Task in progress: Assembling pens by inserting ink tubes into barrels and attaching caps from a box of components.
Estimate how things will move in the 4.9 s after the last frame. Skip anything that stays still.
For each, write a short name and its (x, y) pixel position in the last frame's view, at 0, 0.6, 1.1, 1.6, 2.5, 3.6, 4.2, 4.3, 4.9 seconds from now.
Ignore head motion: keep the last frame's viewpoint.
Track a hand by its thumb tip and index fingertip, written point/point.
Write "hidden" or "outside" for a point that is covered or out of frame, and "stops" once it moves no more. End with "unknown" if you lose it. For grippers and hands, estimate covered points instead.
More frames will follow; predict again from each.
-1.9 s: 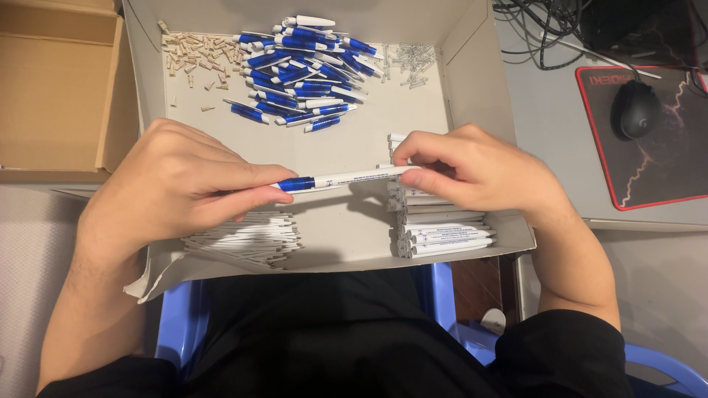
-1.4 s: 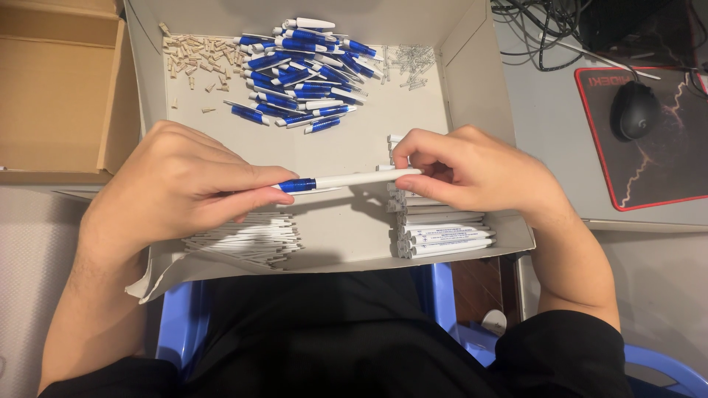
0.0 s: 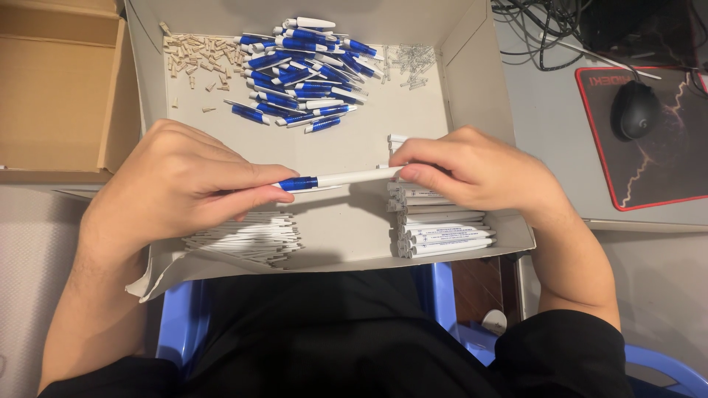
blue pen cap with white clip: (298, 184) (298, 183) (298, 185) (300, 184) (286, 157) (164, 11) (280, 67) (286, 68) hidden
white pen barrel: (367, 175) (367, 175) (368, 176) (370, 175) (385, 142) (401, 142) (397, 152) stops
left hand: (282, 192)/(288, 181) (281, 191)/(291, 181) (281, 191)/(291, 181) (284, 188)/(291, 184) (268, 158)/(285, 143) (106, 4)/(112, 22) (248, 58)/(268, 56) (255, 62)/(268, 60) (285, 92)/(267, 80)
right hand: (405, 173)/(400, 179) (406, 171)/(400, 176) (404, 179)/(392, 172) (402, 181)/(398, 174) (410, 155)/(406, 154) (428, 155)/(426, 151) (426, 160)/(420, 156) stops

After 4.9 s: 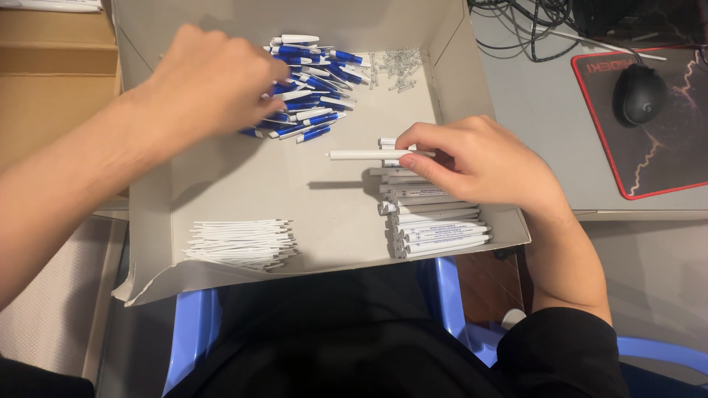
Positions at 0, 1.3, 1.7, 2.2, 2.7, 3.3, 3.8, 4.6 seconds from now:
white pen barrel: (381, 155) (398, 171) (413, 167) (396, 195) (380, 209) (406, 144) (424, 39) (425, 203)
thin white ink tube: hidden (346, 183) (323, 186) (325, 203) (314, 213) (278, 208) hidden hidden
small metal spring: hidden hidden (365, 174) (362, 195) (357, 200) hidden hidden hidden
left hand: (274, 103)/(257, 93) (302, 189)/(300, 197) (257, 200)/(263, 205) (265, 211)/(265, 222) (316, 223)/(312, 208) (267, 208)/(251, 211) (216, 209)/(198, 233) outside
right hand: (408, 159)/(405, 156) (404, 174)/(391, 167) (425, 172)/(410, 163) (393, 190)/(381, 188) (375, 205)/(371, 196) (406, 146)/(398, 140) (433, 46)/(443, 51) (425, 206)/(408, 198)

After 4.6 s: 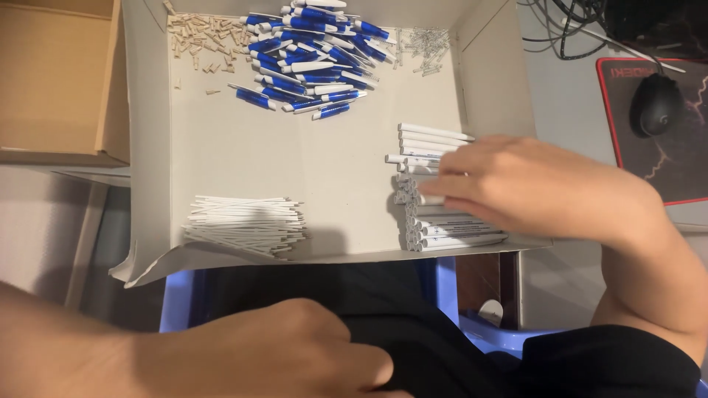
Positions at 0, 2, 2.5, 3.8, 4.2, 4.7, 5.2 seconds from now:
blue pen cap with white clip: hidden hidden (316, 127) (325, 167) (324, 171) stops
white pen barrel: hidden hidden (382, 125) (386, 161) (388, 162) (386, 169) (387, 168)
left hand: outside (78, 63)/(97, 36) (334, 140)/(347, 115) (300, 184)/(298, 170) (296, 175)/(291, 176) (308, 182)/(299, 175) (304, 172)/(270, 184)
right hand: (446, 203)/(427, 193) (466, 124)/(460, 117) (402, 129)/(385, 123) (406, 169)/(380, 158) (408, 169)/(395, 164) (410, 169)/(405, 180) (411, 173)/(421, 180)

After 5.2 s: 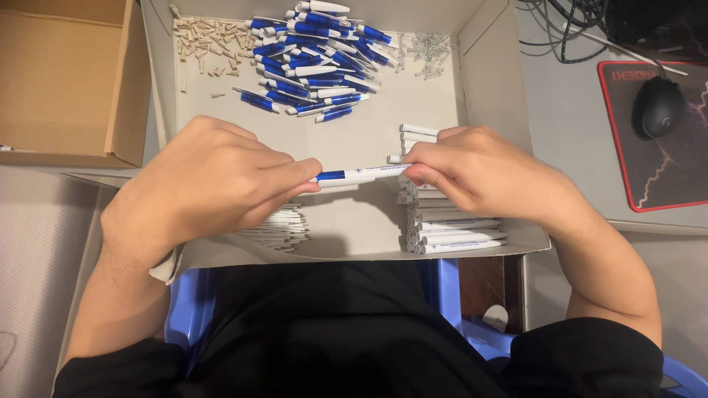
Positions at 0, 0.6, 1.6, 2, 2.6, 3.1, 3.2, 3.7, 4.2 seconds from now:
blue pen cap with white clip: (329, 177) (326, 186) (330, 187) (330, 178) (307, 183) (308, 187) (308, 187) (307, 192) (308, 195)
white pen barrel: (389, 170) (385, 178) (385, 175) (398, 173) (382, 182) stops
left hand: (308, 174)/(274, 185) (319, 190)/(268, 190) (319, 193)/(271, 198) (319, 164)/(245, 199) (291, 186)/(252, 201) (294, 195)/(267, 201) (295, 194)/(279, 196) (297, 204)/(293, 191) (294, 212)/(308, 189)
right hand: (413, 175)/(423, 182) (409, 184)/(415, 187) (412, 176)/(414, 178) (433, 175)/(450, 173) (443, 176)/(436, 181) (437, 184)/(428, 180) (437, 186)/(429, 179) (437, 183)/(436, 183) (436, 187)/(432, 187)

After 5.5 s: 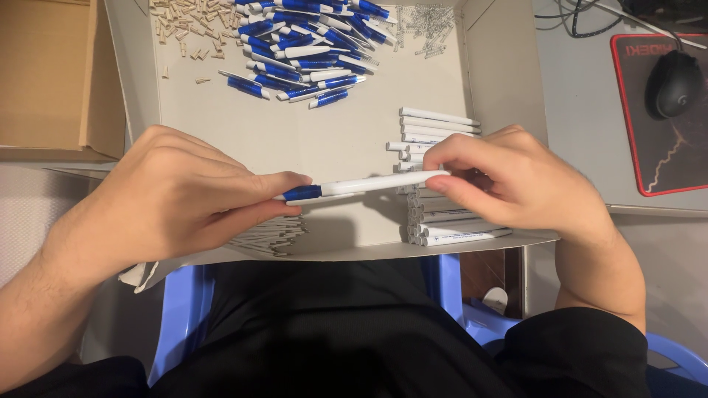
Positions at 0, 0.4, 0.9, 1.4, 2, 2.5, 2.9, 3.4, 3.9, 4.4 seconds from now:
blue pen cap with white clip: (302, 193) (303, 193) (304, 194) (304, 193) (305, 194) (305, 194) (307, 194) (308, 195) (308, 195) (310, 172)
left hand: (288, 211)/(304, 184) (289, 210)/(304, 185) (289, 210)/(304, 185) (289, 209)/(304, 183) (290, 210)/(305, 184) (289, 209)/(304, 184) (291, 211)/(304, 185) (293, 214)/(306, 188) (287, 198)/(244, 221) (281, 179)/(282, 181)
right hand: (435, 181)/(436, 174) (441, 174)/(431, 176) (438, 178)/(425, 174) (434, 184)/(420, 172) (433, 179)/(423, 179) (436, 179)/(416, 175) (426, 197)/(420, 174) (431, 188)/(423, 179) (427, 192)/(424, 174) (432, 184)/(429, 168)

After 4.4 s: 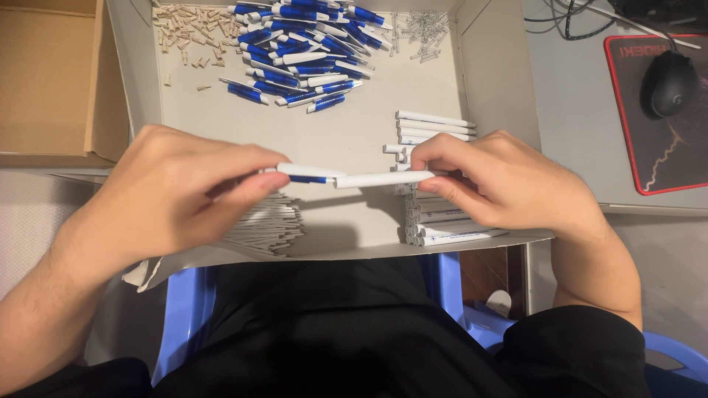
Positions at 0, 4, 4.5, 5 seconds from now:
white pen barrel: (388, 178) (410, 144) (414, 135) (422, 133)
right hand: (428, 184)/(425, 169) (447, 150)/(444, 145) (449, 147)/(448, 142) (456, 143)/(456, 139)

